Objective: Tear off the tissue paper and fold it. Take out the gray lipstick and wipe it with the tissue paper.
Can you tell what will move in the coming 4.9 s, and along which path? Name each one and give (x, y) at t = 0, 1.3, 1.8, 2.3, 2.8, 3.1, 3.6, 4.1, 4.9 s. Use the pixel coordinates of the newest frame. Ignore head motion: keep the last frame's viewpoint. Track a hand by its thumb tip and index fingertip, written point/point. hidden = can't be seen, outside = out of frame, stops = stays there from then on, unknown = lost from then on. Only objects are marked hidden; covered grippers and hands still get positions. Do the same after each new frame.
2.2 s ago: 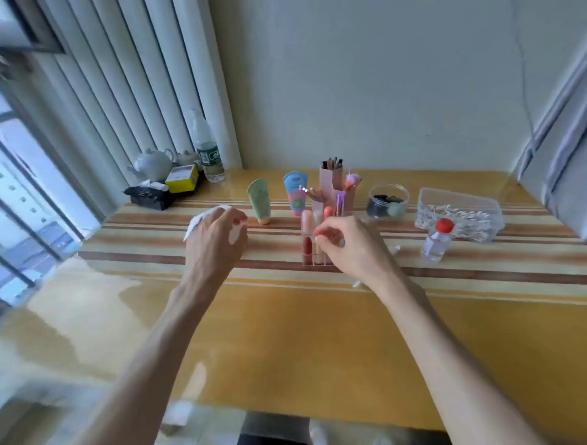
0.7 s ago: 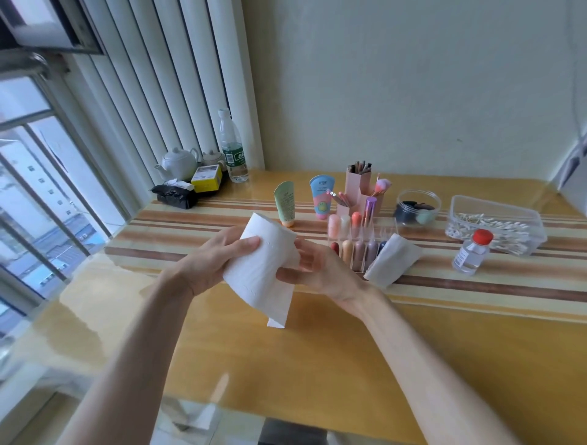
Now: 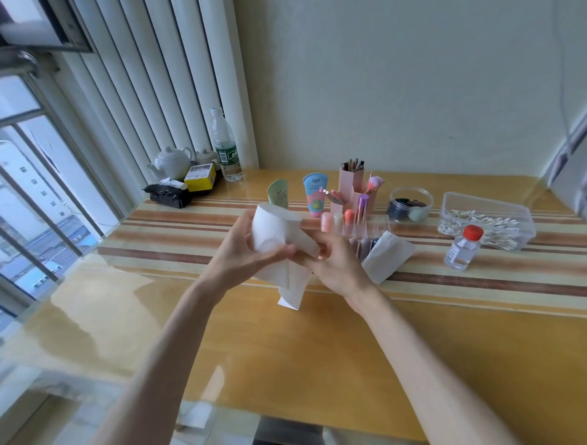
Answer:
white tissue paper roll: (275, 239) (262, 266) (264, 267) (268, 270) (265, 259) (254, 247) (252, 243) stops
white tissue sheet: (293, 280) (323, 292) (327, 296) (329, 296) (340, 304) (351, 321) (356, 332) (358, 332) (365, 331)
left hand: (296, 247)/(276, 219) (286, 268)/(275, 235) (288, 267)/(279, 240) (288, 253)/(280, 251) (282, 257)/(277, 232) (275, 248)/(266, 220) (275, 241)/(258, 202) (352, 320)/(353, 311) (362, 305)/(366, 301)
right hand: (288, 249)/(289, 231) (310, 270)/(313, 268) (313, 264)/(314, 267) (325, 268)/(325, 273) (328, 291)/(349, 299) (340, 301)/(344, 290) (354, 323)/(349, 299) (355, 314)/(356, 289) (386, 255)/(394, 244)

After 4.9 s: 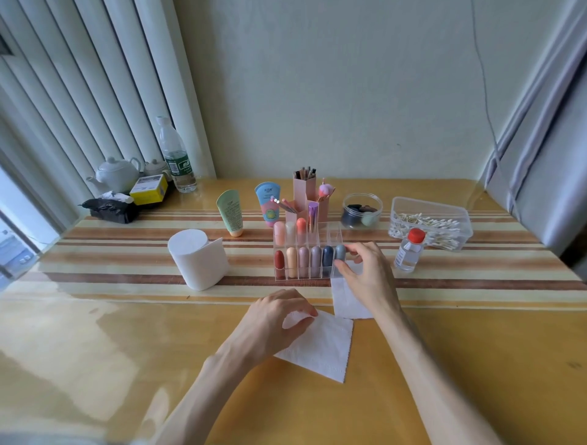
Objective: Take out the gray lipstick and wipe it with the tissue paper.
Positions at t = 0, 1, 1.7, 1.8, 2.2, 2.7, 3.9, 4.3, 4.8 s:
gray lipstick with red tip: (340, 256) (305, 285) (303, 280) (302, 280) (303, 280) (293, 283) (283, 283) (286, 289) (269, 276)
gray lipstick cap: (340, 250) (287, 277) (250, 272) (251, 274) (255, 281) hidden (254, 279) stops
left hand: (312, 315)/(317, 311) (292, 280)/(293, 266) (254, 273)/(251, 260) (257, 279)/(253, 267) (261, 288)/(252, 268) (282, 281)/(286, 277) (278, 280)/(286, 279) (278, 285)/(288, 281) (271, 278)/(278, 278)
right hand: (337, 262)/(345, 250) (290, 290)/(291, 268) (305, 292)/(307, 277) (304, 293)/(308, 277) (304, 290)/(307, 276) (295, 295)/(296, 280) (292, 293)/(289, 289) (299, 288)/(288, 306) (296, 301)/(296, 291)

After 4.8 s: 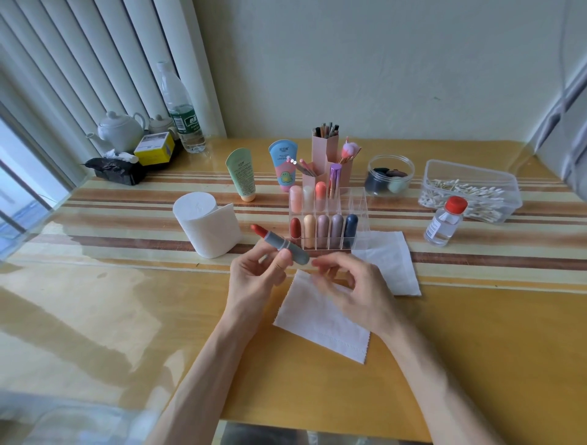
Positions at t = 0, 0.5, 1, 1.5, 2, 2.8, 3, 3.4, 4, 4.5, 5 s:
white tissue sheet: (323, 317) (322, 318) (320, 320) (327, 308) (344, 292) (333, 271) (332, 251) (329, 251) (306, 261) (305, 250) (307, 252)
gray lipstick with red tip: (283, 246) (282, 244) (284, 244) (292, 246) (309, 253) (312, 253) (312, 253) (315, 255) (318, 261) (324, 248) (323, 249)
left hand: (286, 249)/(294, 249) (285, 245)/(294, 251) (292, 256)/(296, 252) (300, 258)/(305, 257) (305, 267)/(313, 268) (304, 262)/(321, 265) (304, 262)/(320, 268) (307, 267)/(323, 272) (309, 272)/(325, 282) (311, 266)/(323, 273) (312, 267)/(326, 268)
right hand: (313, 275)/(314, 264) (299, 310)/(306, 282) (300, 304)/(309, 282) (316, 277)/(321, 276) (332, 251)/(318, 252) (334, 259)/(330, 246) (334, 260)/(331, 252) (329, 259)/(326, 256) (320, 266)/(312, 268) (327, 251)/(312, 252) (325, 253)/(313, 255)

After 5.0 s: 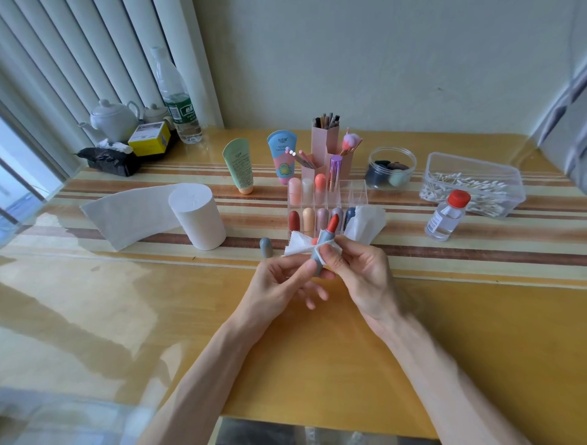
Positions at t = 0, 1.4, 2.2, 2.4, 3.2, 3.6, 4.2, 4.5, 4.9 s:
left hand: (312, 261)/(326, 262) (317, 267)/(322, 268) (318, 270)/(316, 267) (310, 263)/(320, 264) (316, 267)/(321, 267) (321, 279)/(308, 273) (322, 273)/(307, 266) (319, 268)/(319, 262) (321, 269)/(319, 258)
right hand: (325, 247)/(313, 249) (329, 244)/(320, 235) (326, 246)/(318, 241) (320, 253)/(314, 250) (321, 251)/(314, 257) (317, 255)/(309, 248) (323, 246)/(315, 238) (328, 244)/(317, 237) (329, 244)/(320, 237)

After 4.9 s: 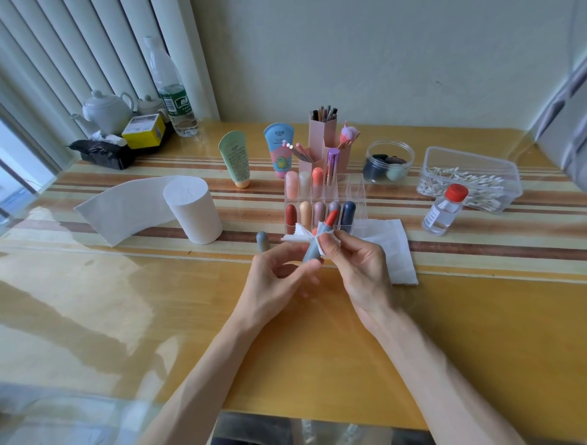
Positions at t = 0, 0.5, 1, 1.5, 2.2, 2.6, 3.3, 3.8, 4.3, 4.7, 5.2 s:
white tissue sheet: (305, 237) (303, 239) (304, 239) (325, 242) (343, 254) (340, 253) (336, 254) (335, 255) (335, 256) (334, 256) (328, 260)
gray lipstick with red tip: (318, 239) (316, 243) (316, 243) (296, 240) (303, 239) (260, 208) (268, 211) (271, 218) stops
left hand: (318, 262)/(315, 252) (322, 267)/(309, 257) (320, 266)/(312, 258) (308, 254)/(301, 246) (306, 246)/(298, 237) (265, 218)/(258, 217) (276, 224)/(272, 220) (278, 231)/(269, 222) (281, 234)/(267, 223) (279, 236)/(267, 222) (267, 240)/(259, 235)
right hand: (326, 237)/(316, 230) (326, 236)/(319, 229) (326, 240)/(320, 232) (342, 234)/(334, 231) (360, 227)/(357, 252) (357, 225)/(350, 246) (350, 229)/(341, 241) (348, 230)/(340, 243) (347, 231)/(339, 245) (347, 232)/(340, 244) (340, 234)/(332, 246)

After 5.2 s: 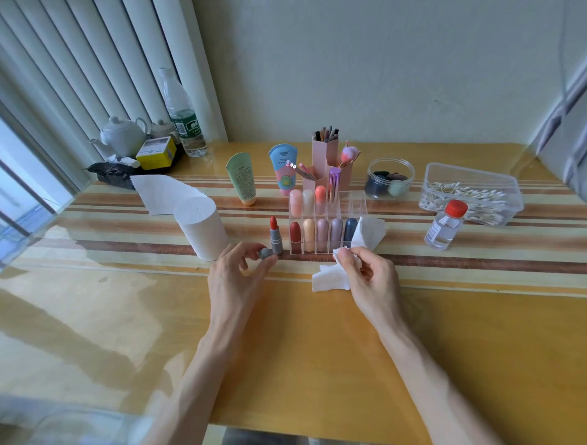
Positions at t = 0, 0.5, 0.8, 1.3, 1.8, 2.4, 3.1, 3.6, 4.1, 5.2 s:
white tissue sheet: (332, 276) (319, 287) (308, 289) (306, 291) (301, 292) (308, 294) stops
gray lipstick cap: (266, 253) (307, 263) (301, 260) (302, 263) (299, 264) (301, 268) stops
left hand: (272, 257)/(265, 252) (304, 270)/(301, 262) (299, 262)/(302, 261) (298, 265)/(303, 261) (299, 264)/(296, 265) (301, 266)/(308, 260) (306, 269)/(306, 257) (301, 263)/(308, 254) (300, 265)/(306, 262) (300, 265)/(306, 264)
right hand: (343, 250)/(335, 262) (324, 259)/(332, 261) (312, 278)/(311, 262) (315, 273)/(320, 265) (311, 273)/(309, 268) stops

